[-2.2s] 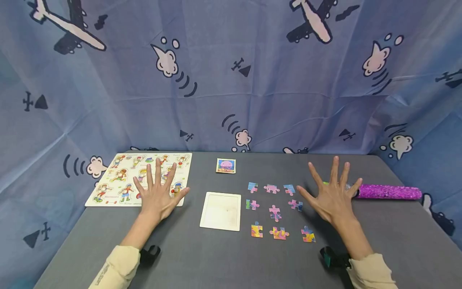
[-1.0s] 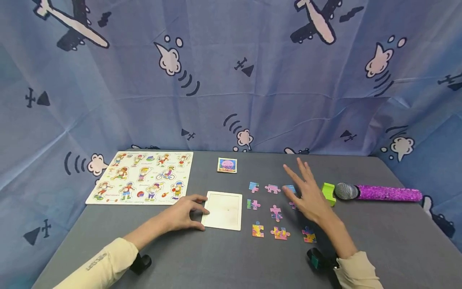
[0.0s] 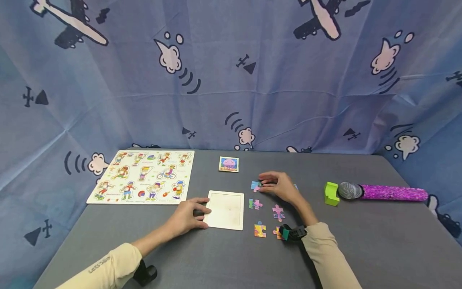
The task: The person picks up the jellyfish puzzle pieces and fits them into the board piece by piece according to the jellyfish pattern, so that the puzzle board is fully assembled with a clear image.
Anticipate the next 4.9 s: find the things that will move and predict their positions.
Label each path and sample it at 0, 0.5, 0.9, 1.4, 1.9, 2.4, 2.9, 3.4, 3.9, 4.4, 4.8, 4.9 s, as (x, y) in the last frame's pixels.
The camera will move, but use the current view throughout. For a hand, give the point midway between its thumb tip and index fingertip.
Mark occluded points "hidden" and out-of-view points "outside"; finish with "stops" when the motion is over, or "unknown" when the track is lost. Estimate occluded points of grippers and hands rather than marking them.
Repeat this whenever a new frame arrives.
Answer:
blue and pink corner puzzle piece: (256, 185) (255, 185) (253, 187) (249, 191) (239, 193) (228, 196) (218, 197) stops
right hand: (267, 183) (265, 183) (265, 184) (260, 188) (251, 191) (241, 193) (231, 195) (227, 196) (227, 196) (228, 195) (240, 190) (244, 189)

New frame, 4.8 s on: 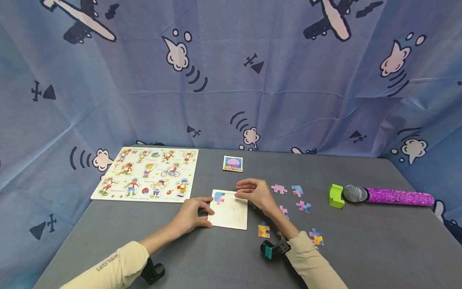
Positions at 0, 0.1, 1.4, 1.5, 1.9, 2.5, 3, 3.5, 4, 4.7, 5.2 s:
pink edge puzzle piece with two tabs: (279, 189) (279, 189) (279, 189) (278, 189) (277, 187) (270, 193) (260, 194) (248, 194) (237, 195) (229, 197) (229, 197)
right hand: (244, 190) (249, 189) (293, 188) (291, 188) (289, 188) (283, 192) (273, 193) (260, 192) (249, 193) (241, 197) (240, 197)

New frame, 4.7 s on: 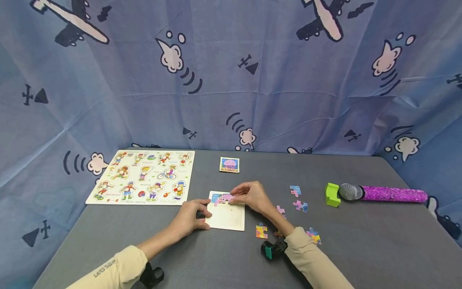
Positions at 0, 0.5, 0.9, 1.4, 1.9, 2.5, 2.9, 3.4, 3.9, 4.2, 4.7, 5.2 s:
blue and pink corner puzzle piece: (295, 190) (295, 190) (295, 190) (295, 190) (295, 190) (295, 190) (295, 190) (295, 190) (295, 190) (295, 190) (286, 191) (274, 190)
right hand: (238, 197) (237, 198) (236, 198) (237, 197) (237, 198) (238, 196) (250, 190) (277, 184) (303, 188) (303, 189) (296, 189) (284, 188)

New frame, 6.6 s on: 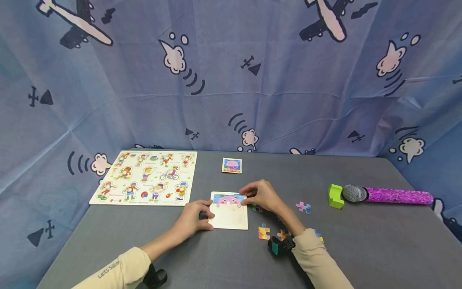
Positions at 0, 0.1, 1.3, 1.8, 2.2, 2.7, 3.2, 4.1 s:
green and pink edge puzzle piece: (257, 208) (257, 208) (259, 206) (259, 205) (256, 205) (241, 206) (225, 207) (219, 208)
right hand: (248, 198) (248, 198) (269, 204) (269, 205) (266, 204) (252, 204) (235, 206) (228, 207)

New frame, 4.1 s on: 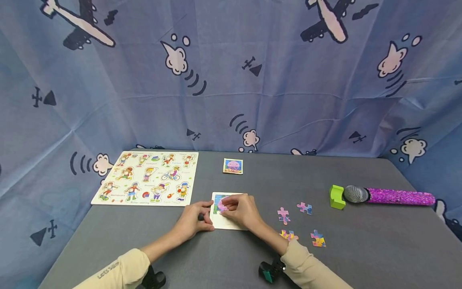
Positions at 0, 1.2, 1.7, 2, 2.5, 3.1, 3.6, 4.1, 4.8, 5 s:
pink four-sided interlocking puzzle piece: (284, 215) (284, 215) (284, 215) (284, 215) (284, 214) (274, 208) (260, 207) (244, 208) (230, 209) (229, 209)
right hand: (229, 207) (236, 201) (265, 200) (285, 203) (292, 212) (284, 207) (271, 206) (255, 205) (240, 207) (240, 208)

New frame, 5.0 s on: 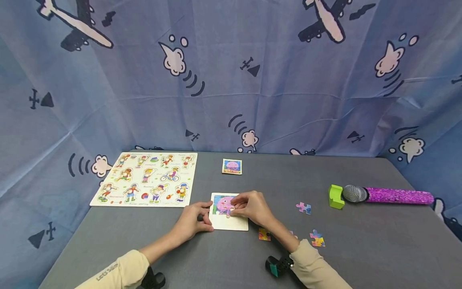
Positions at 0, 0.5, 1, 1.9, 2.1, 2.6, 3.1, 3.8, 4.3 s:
pink and blue edge puzzle piece: (304, 207) (304, 207) (304, 207) (304, 207) (304, 207) (304, 207) (304, 208) (292, 205) (270, 204)
right hand: (239, 208) (238, 209) (236, 208) (269, 197) (283, 196) (315, 203) (315, 209) (305, 205) (283, 204)

